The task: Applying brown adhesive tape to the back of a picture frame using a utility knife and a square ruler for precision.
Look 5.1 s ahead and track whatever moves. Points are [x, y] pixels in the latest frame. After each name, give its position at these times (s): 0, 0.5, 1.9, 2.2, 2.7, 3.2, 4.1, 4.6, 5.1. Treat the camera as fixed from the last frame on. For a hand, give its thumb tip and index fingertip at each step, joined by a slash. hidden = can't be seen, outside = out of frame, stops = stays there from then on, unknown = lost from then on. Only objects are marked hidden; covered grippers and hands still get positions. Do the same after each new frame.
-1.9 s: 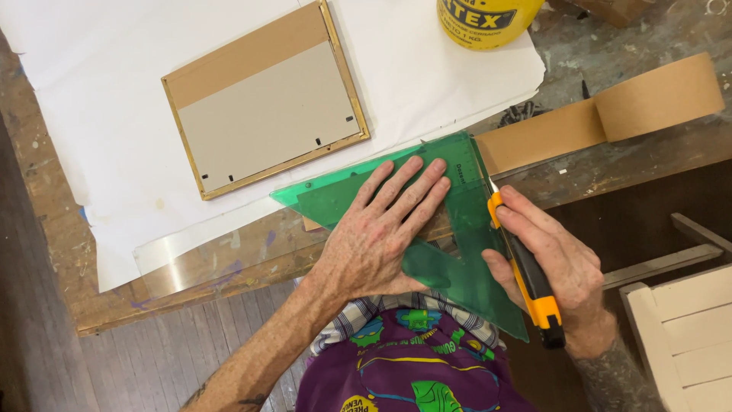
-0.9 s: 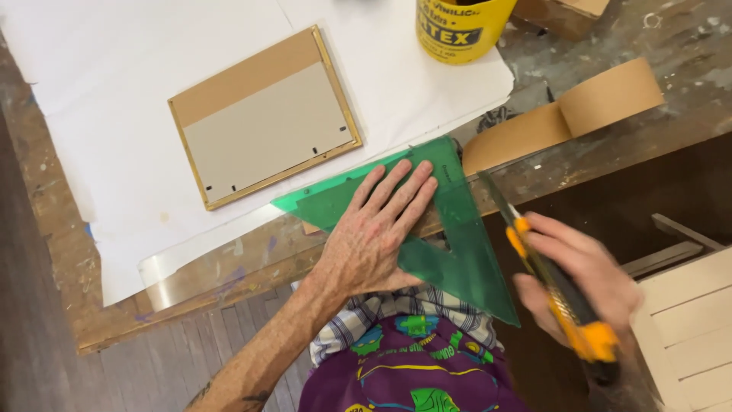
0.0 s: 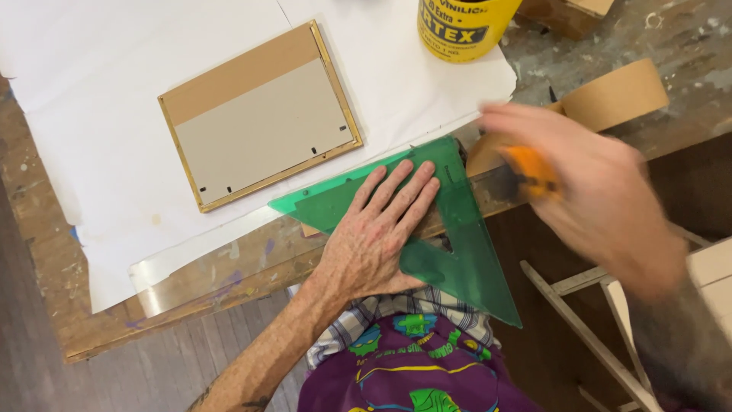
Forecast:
orange and black utility knife: [524, 174] [546, 281] [571, 313] [697, 367] [717, 324] outside outside stops
green triangular set square: [429, 215] [421, 208] [428, 218] [445, 225] [494, 223] outside outside stops
strip of brown paper tape: [310, 230] [310, 230] [310, 230] [310, 230] hidden hidden [385, 210] [352, 290] [408, 309]
left hand: [444, 287]/[439, 183] [445, 290]/[438, 183] [445, 287]/[439, 183] [446, 292]/[440, 185] [441, 278]/[458, 281] [424, 236]/[412, 186] [375, 223]/[367, 179] [352, 243]/[328, 220] [341, 226]/[345, 210]
right hand: [556, 175]/[498, 131] [516, 266]/[544, 251] [531, 301]/[547, 280] [637, 331]/[593, 317] [610, 302]/[608, 274] outside [442, 238]/[432, 218] [376, 267]/[356, 233] [402, 324]/[412, 303]

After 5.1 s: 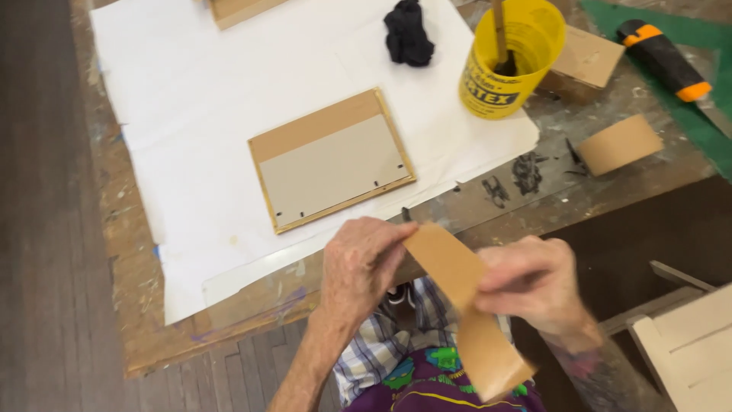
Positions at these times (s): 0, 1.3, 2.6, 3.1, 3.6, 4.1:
strip of brown paper tape: [469, 307] [405, 334] [395, 244] [347, 241] hidden hidden
black foam brush with wooden handle: [501, 40] [501, 40] [501, 40] [501, 40] [500, 42] [537, 42]
yellow plastic glue tub: [510, 57] [510, 57] [510, 57] [510, 57] [502, 72] [524, 76]
left hand: [400, 244]/[407, 228] [406, 287]/[410, 274] [316, 257]/[307, 253] [413, 141]/[413, 115] [526, 104]/[466, 29] [517, 115]/[493, 42]
right hand: [469, 314]/[478, 294] [429, 275]/[434, 270] [476, 240]/[475, 224] [455, 204]/[449, 198] [488, 37]/[510, 36] [523, 39]/[575, 38]

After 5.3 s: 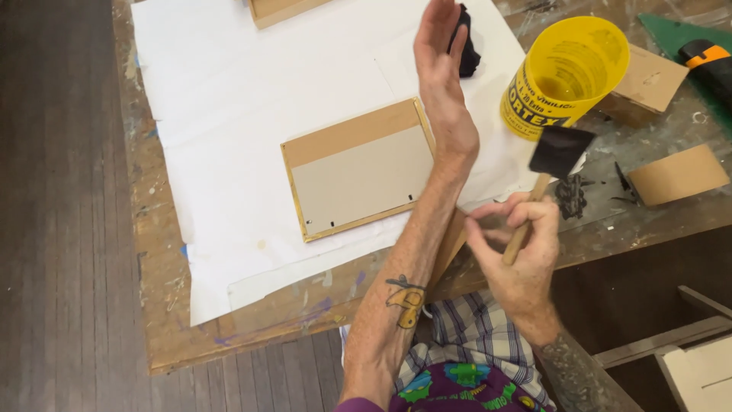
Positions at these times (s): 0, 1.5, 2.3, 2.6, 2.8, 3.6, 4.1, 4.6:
strip of brown paper tape: [450, 246] [357, 293] stops
black foam brush with wooden handle: [541, 189] [399, 256] [456, 259] [447, 249] [523, 232] [512, 226] [403, 267] [355, 269]
left hand: [444, 57]/[436, 6] [357, 283]/[358, 274] [353, 281]/[354, 277] [352, 281]/[353, 277] [352, 283]/[354, 276] [356, 285]/[356, 275] [359, 283]/[357, 280] [476, 301]/[429, 271]
right hand: [468, 224]/[508, 222] [392, 251]/[391, 249] [455, 251]/[451, 246] [445, 249]/[441, 243] [520, 226]/[520, 221] [506, 221]/[506, 218] [404, 263]/[413, 244] [354, 281]/[366, 257]

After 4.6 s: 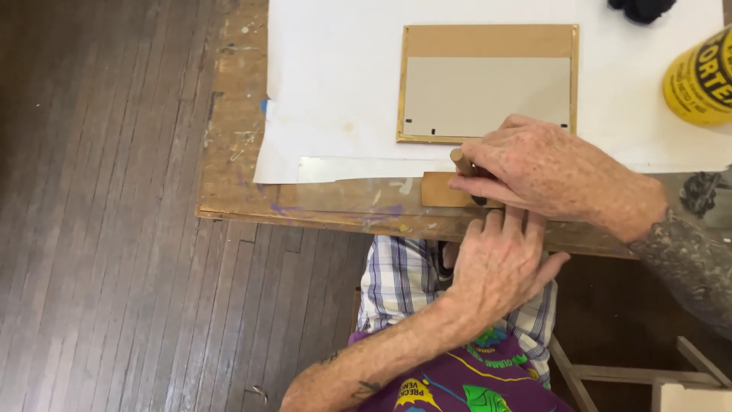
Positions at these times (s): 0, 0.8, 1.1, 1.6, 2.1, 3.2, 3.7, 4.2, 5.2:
strip of brown paper tape: [448, 191] [448, 191] [448, 191] [448, 191] [591, 187] [591, 124] hidden [683, 100] [540, 102]
black foam brush with wooden handle: [468, 174] [452, 185] [405, 180] [402, 188] outside hidden hidden hidden hidden
left hand: [563, 256]/[526, 210] [567, 261]/[526, 206] [567, 263]/[525, 207] [564, 264]/[515, 241] [492, 224]/[529, 197] [444, 216]/[393, 124] [443, 200]/[425, 136] [456, 213]/[452, 153] [421, 113]/[411, 61]
right hand: [455, 188]/[472, 170] [455, 199]/[457, 181] [409, 180]/[415, 175] [403, 201]/[404, 188] outside [599, 161]/[605, 137] [619, 147]/[629, 128] [644, 155]/[655, 130] [571, 126]/[579, 123]

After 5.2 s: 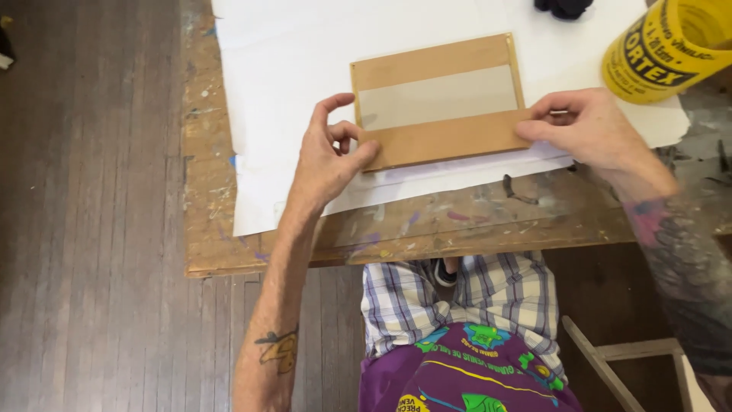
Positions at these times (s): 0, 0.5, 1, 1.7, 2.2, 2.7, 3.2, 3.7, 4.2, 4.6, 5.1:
left hand: [372, 146]/[354, 99] [376, 148]/[361, 101] [376, 150]/[364, 105] [377, 154]/[367, 108] [378, 159]/[368, 108] [382, 160]/[373, 111] [381, 159]/[362, 109] [345, 155]/[342, 114] [366, 158]/[350, 124] stops
right hand: [517, 130]/[524, 126] [512, 130]/[523, 137] [512, 134]/[524, 139] [511, 142]/[524, 138] [511, 141]/[523, 136] [513, 146]/[523, 135] [524, 134]/[544, 114] [527, 139]/[545, 118] [524, 142]/[545, 119] stops

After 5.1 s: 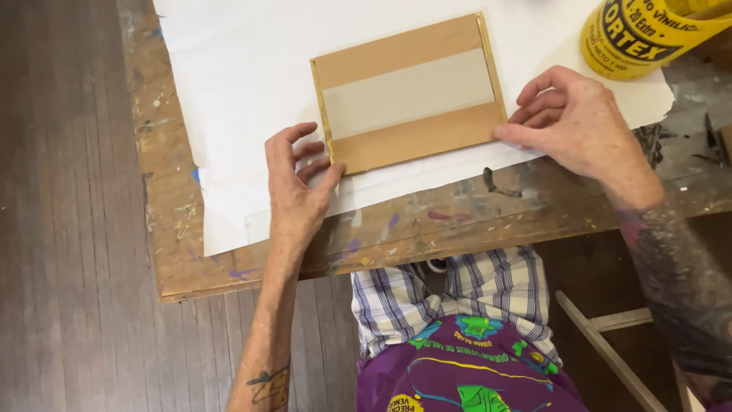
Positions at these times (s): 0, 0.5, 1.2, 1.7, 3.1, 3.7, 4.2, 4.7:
left hand: [338, 164]/[315, 130] [341, 166]/[317, 130] [336, 178]/[319, 152] [333, 169]/[341, 174] [342, 171]/[329, 163] [342, 173]/[331, 168] [349, 186]/[338, 175] [349, 188]/[338, 172]
right hand: [500, 135]/[520, 109] [495, 135]/[520, 118] [502, 137]/[522, 114] [472, 153]/[473, 143] [340, 141]/[338, 115] [342, 142]/[341, 117] [381, 195]/[347, 169] [458, 188]/[447, 149]

